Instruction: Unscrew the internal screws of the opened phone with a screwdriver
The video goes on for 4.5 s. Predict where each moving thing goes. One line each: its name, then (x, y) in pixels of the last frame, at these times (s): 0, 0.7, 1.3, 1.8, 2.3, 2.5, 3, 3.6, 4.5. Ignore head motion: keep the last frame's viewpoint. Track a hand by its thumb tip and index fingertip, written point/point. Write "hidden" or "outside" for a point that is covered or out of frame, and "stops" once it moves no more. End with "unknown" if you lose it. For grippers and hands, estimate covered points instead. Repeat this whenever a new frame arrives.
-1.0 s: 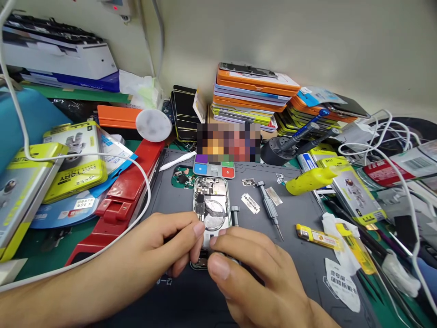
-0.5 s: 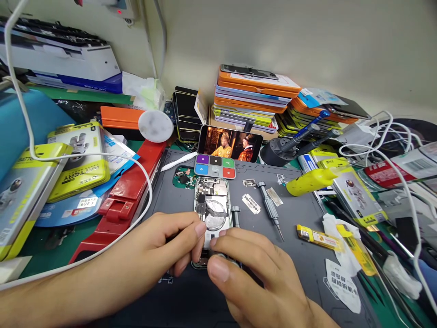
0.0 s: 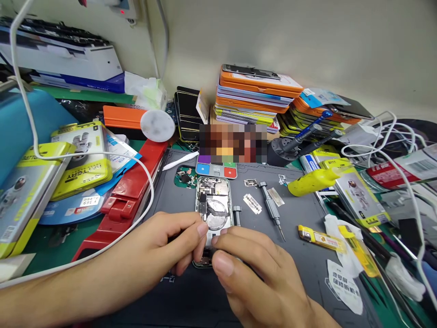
left hand: (213, 224)/(200, 261) (208, 217)/(192, 253) (208, 209)/(187, 245) (206, 211)/(185, 249) stops
right hand: (235, 273)/(207, 248) (231, 271)/(207, 250) (229, 272)/(212, 245) (229, 270)/(215, 246) (229, 267)/(214, 247) (232, 265)/(216, 246) (227, 268)/(223, 250) (226, 268)/(223, 249) (224, 263)/(221, 248)

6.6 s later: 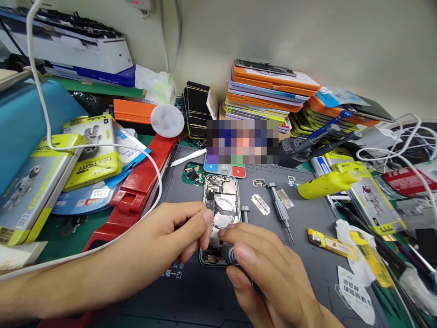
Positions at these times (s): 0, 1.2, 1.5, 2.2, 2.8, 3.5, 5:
left hand: (216, 212)/(197, 248) (217, 209)/(186, 245) (216, 211)/(186, 245) (214, 212)/(186, 245) (218, 212)/(188, 244) (217, 213)/(188, 245) (217, 215)/(191, 247)

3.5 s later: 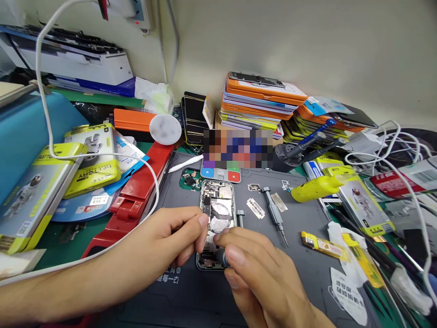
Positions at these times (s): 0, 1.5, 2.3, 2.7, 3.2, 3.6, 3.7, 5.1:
right hand: (236, 267)/(226, 250) (230, 273)/(226, 253) (234, 268)/(218, 248) (235, 268)/(218, 247) (237, 262)/(222, 246) (234, 262)/(225, 248) (235, 261)/(225, 245) (232, 256)/(225, 241)

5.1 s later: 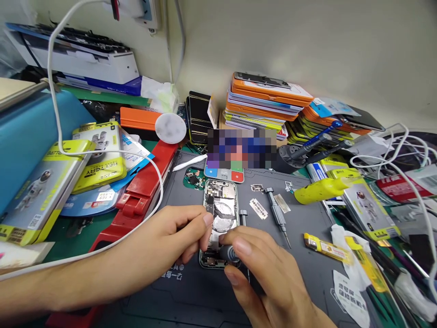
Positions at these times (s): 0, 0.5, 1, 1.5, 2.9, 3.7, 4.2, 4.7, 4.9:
left hand: (217, 213)/(187, 248) (216, 214)/(188, 248) (216, 214)/(187, 247) (214, 216)/(186, 249) (208, 203)/(177, 227) (208, 206)/(182, 230) (211, 204)/(181, 230) stops
right hand: (236, 256)/(230, 240) (238, 263)/(233, 247) (241, 265)/(235, 251) (240, 264)/(236, 251) (242, 264)/(233, 249) (240, 265)/(234, 246) (241, 268)/(233, 252) (241, 267)/(232, 247) (240, 267)/(228, 245)

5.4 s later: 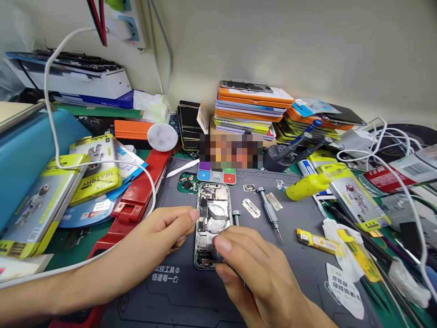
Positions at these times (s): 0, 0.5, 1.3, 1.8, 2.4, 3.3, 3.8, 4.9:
grey precision screwdriver: (219, 251) (221, 252) (221, 249) (224, 243) (224, 246) (251, 212) (235, 205) (235, 205)
grey precision screwdriver: (236, 220) (236, 220) (236, 220) (236, 220) (236, 220) (236, 220) (244, 224) (260, 213)
left hand: (203, 207)/(175, 235) (201, 209)/(177, 234) (201, 208)/(174, 236) (197, 216)/(177, 239) (201, 203)/(181, 239) (205, 209)/(183, 237) (207, 215)/(200, 247) (207, 226)/(183, 246)
right hand: (230, 264)/(219, 245) (230, 261)/(222, 245) (229, 255)/(218, 238) (227, 247)/(218, 226) (233, 251)/(223, 228) (230, 229)/(254, 227) (242, 228)/(249, 244) (255, 209)/(268, 176)

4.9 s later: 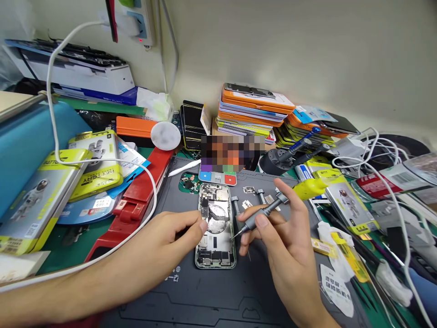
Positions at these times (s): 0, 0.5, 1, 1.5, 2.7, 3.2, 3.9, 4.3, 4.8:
grey precision screwdriver: (261, 215) (253, 219) (253, 220) (231, 231) (193, 222) (205, 220) (226, 210) (218, 214) (207, 223)
left hand: (209, 226)/(185, 245) (200, 199)/(186, 231) (201, 202)/(187, 238) (193, 188)/(189, 209) (202, 201)/(195, 214) (197, 217)/(195, 222) (197, 225)/(198, 233) (196, 219)/(195, 230) (198, 221)/(188, 234)
right hand: (258, 211)/(269, 179) (249, 217)/(252, 189) (248, 220)/(253, 191) (230, 239)/(240, 206) (202, 233)/(197, 212) (210, 239)/(209, 208) (230, 221)/(241, 186) (225, 229)/(230, 195) (227, 236)/(210, 211)

